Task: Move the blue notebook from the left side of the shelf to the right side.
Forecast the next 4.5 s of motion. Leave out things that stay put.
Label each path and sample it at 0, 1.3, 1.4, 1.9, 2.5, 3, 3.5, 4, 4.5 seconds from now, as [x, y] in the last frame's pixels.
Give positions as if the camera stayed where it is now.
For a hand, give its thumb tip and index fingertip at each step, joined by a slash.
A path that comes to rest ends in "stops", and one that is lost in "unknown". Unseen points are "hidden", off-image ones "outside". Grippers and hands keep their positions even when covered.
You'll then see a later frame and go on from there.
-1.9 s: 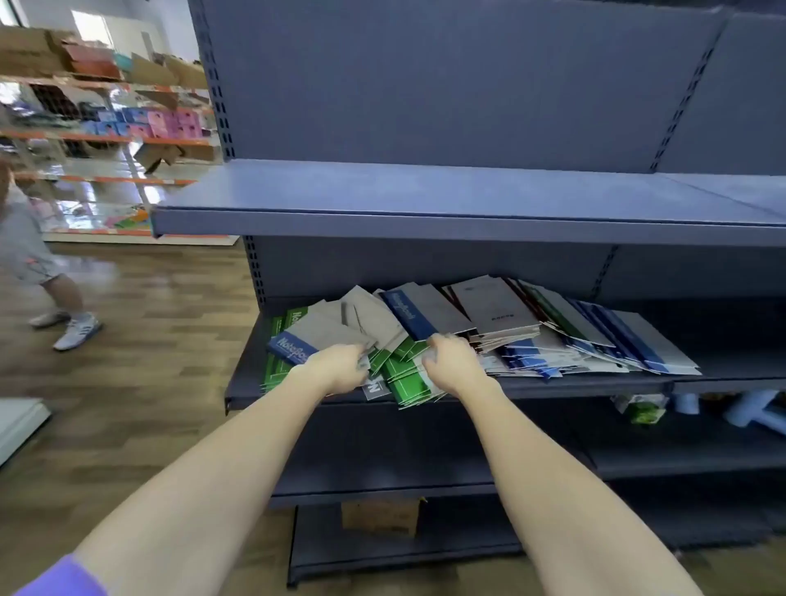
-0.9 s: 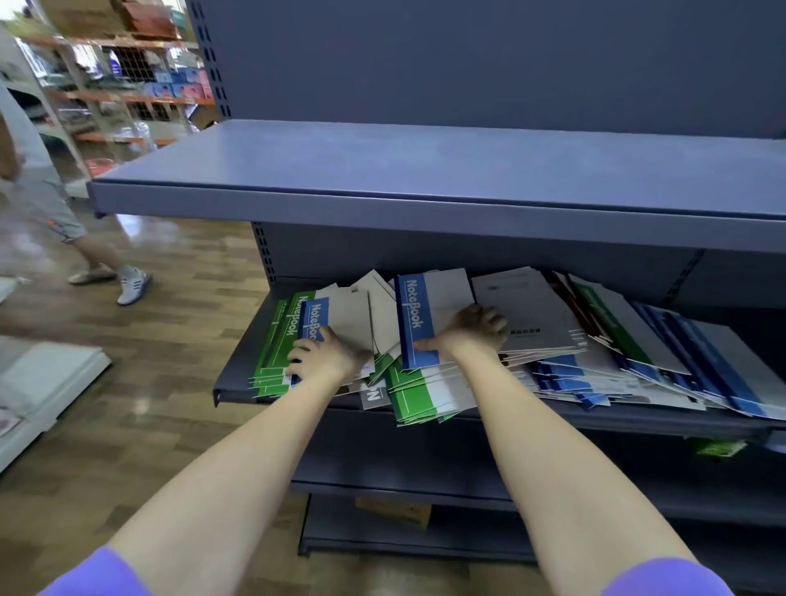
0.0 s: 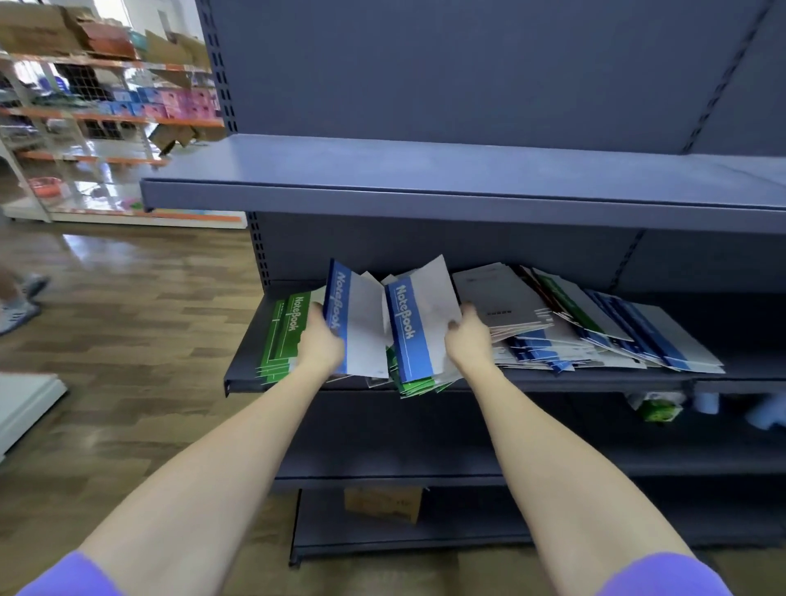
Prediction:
blue and white notebook: [356, 322] [780, 465] outside outside outside outside outside outside outside
blue and white notebook: [424, 322] outside outside outside outside outside outside outside outside
left hand: [330, 335]/[326, 319] [745, 455]/[751, 453] [777, 460]/[783, 459] outside outside outside outside outside outside
right hand: [455, 325]/[458, 316] outside outside outside outside outside outside outside outside

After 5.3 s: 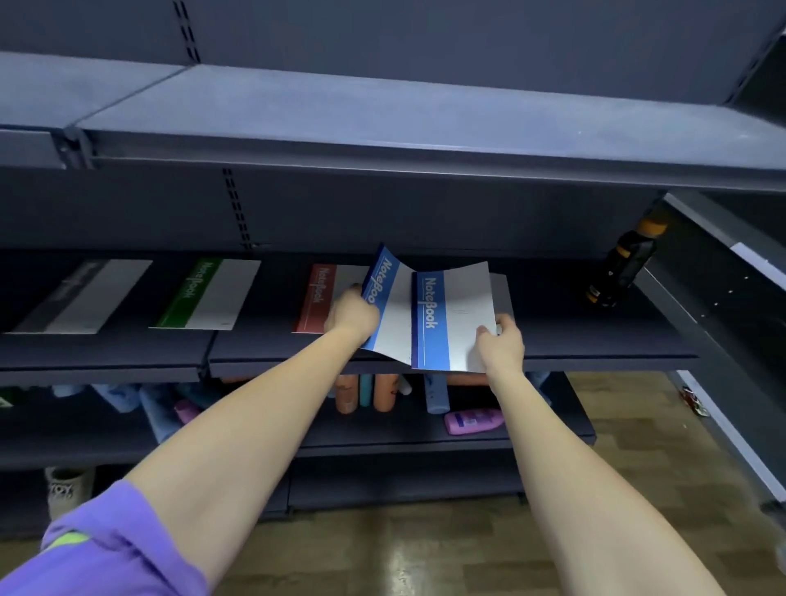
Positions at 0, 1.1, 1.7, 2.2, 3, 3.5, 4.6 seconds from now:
blue and white notebook: [389, 307] [414, 305] [438, 293] [465, 303] [477, 304] [482, 309] [482, 309]
blue and white notebook: [453, 318] [481, 305] [508, 291] hidden hidden hidden hidden
left hand: [366, 304]/[367, 294] [395, 305]/[385, 295] [416, 299]/[404, 286] [417, 309]/[415, 299] [418, 314]/[414, 311] [313, 339]/[310, 338] outside
right hand: [486, 330]/[490, 318] [511, 307]/[520, 296] [471, 295]/[477, 311] [502, 303]/[502, 301] [476, 314]/[472, 305] [356, 342]/[353, 332] outside

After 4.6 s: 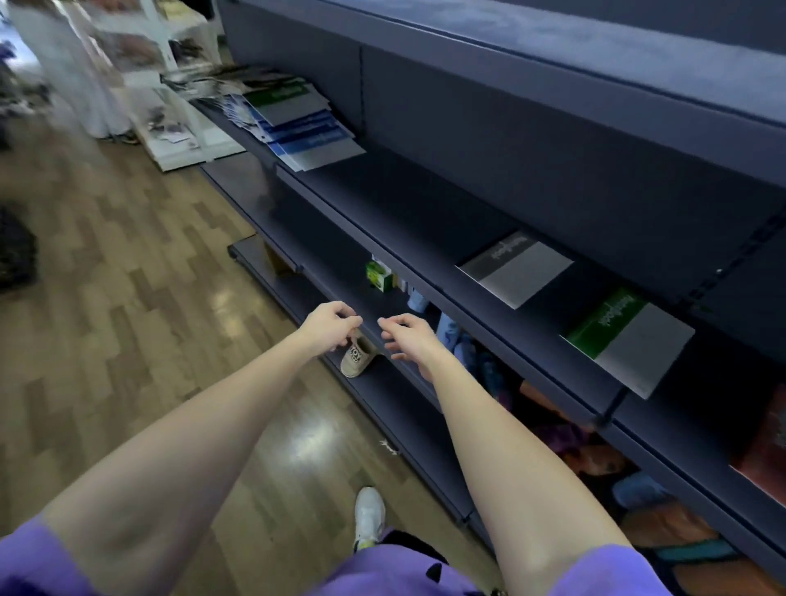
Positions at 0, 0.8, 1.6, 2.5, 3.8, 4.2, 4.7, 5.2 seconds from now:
blue and white notebook: hidden hidden [288, 114] [291, 127] [295, 182] [332, 252] [423, 327] [682, 446]
blue and white notebook: [319, 150] [319, 150] [320, 150] [330, 156] [324, 229] [370, 321] [464, 420] [738, 586]
left hand: [358, 318]/[356, 319] [255, 204]/[255, 205] [269, 134]/[276, 134] [278, 143]/[293, 134] [296, 197]/[308, 198] [337, 259]/[350, 263] [418, 322]/[438, 333] [632, 433]/[655, 453]
right hand: [380, 319]/[383, 327] [274, 202]/[279, 208] [297, 150]/[317, 157] [313, 162]/[327, 165] [294, 259]/[309, 253] [336, 365]/[351, 355] [424, 478]/[446, 469] outside

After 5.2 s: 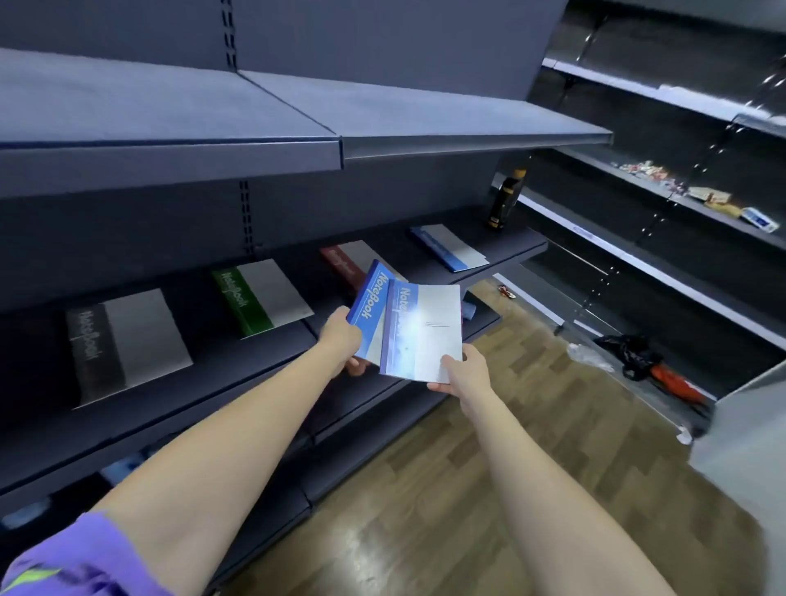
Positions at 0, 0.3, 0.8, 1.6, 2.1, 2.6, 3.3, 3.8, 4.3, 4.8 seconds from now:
blue and white notebook: [372, 312] [406, 287] [424, 264] [436, 253] [452, 250] stops
blue and white notebook: [422, 331] [453, 299] [470, 252] [471, 244] hidden hidden hidden hidden hidden hidden
left hand: [348, 332]/[361, 328] [387, 291]/[395, 289] [417, 269]/[422, 264] [440, 262]/[424, 252] [464, 263]/[449, 253] [458, 261]/[441, 252] [346, 334]/[334, 334] [187, 487]/[178, 492] outside outside
right hand: [448, 360]/[448, 350] [476, 323]/[479, 319] [493, 263]/[490, 259] [493, 255]/[488, 257] [498, 262]/[492, 257] [489, 252]/[485, 246] [370, 327]/[368, 323] [227, 433]/[228, 430] outside outside

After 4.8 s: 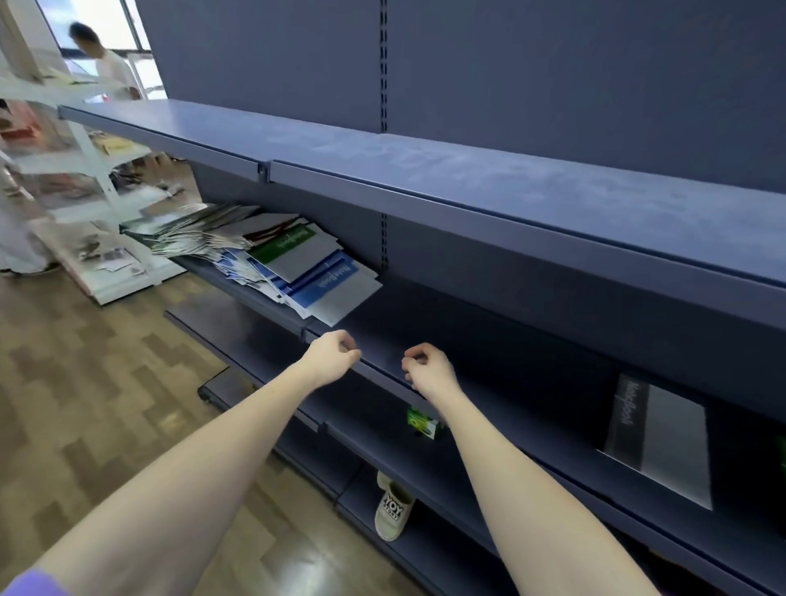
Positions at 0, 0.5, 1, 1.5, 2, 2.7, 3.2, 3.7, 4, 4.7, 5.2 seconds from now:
blue and white notebook: hidden hidden [335, 280] [350, 309] [349, 320] [350, 330] [460, 385] [694, 552] outside outside outside
blue and white notebook: [336, 290] [336, 290] [346, 307] [375, 332] [375, 340] [377, 354] [510, 436] outside outside outside outside
left hand: [358, 350]/[354, 351] [302, 297]/[306, 296] [292, 309]/[307, 293] [309, 327]/[312, 330] [312, 337]/[306, 305] [299, 339]/[315, 316] [407, 390]/[427, 375] outside outside outside outside
right hand: [404, 361]/[403, 358] [320, 326]/[328, 321] [326, 332]/[340, 323] [360, 342]/[380, 345] [352, 356]/[398, 359] [367, 377]/[379, 361] [502, 486]/[520, 462] outside outside outside outside

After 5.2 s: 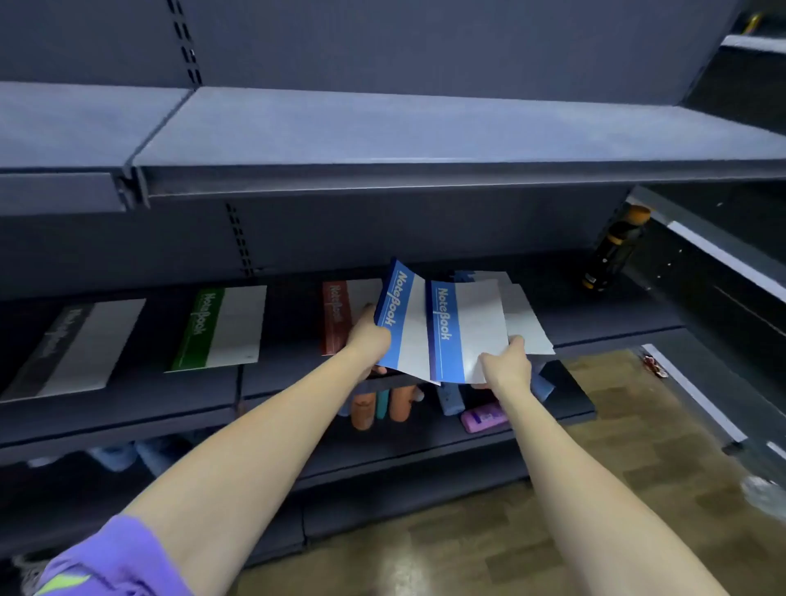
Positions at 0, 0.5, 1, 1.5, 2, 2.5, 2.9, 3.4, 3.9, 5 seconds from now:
blue and white notebook: [403, 322] [409, 320] [439, 311] [476, 317] [480, 313] [489, 311] [489, 311] hidden hidden hidden
blue and white notebook: [468, 331] [500, 312] [518, 303] hidden hidden hidden hidden hidden hidden hidden
left hand: [380, 333]/[389, 313] [402, 337]/[402, 317] [438, 327]/[424, 307] [459, 333]/[451, 314] [432, 333]/[430, 322] [281, 372]/[280, 363] [39, 476]/[40, 469] outside outside outside
right hand: [492, 359]/[503, 345] [530, 328]/[536, 318] [508, 308]/[508, 311] [524, 321]/[526, 310] [493, 323]/[487, 315] [342, 369]/[339, 356] [122, 451]/[129, 428] outside outside outside

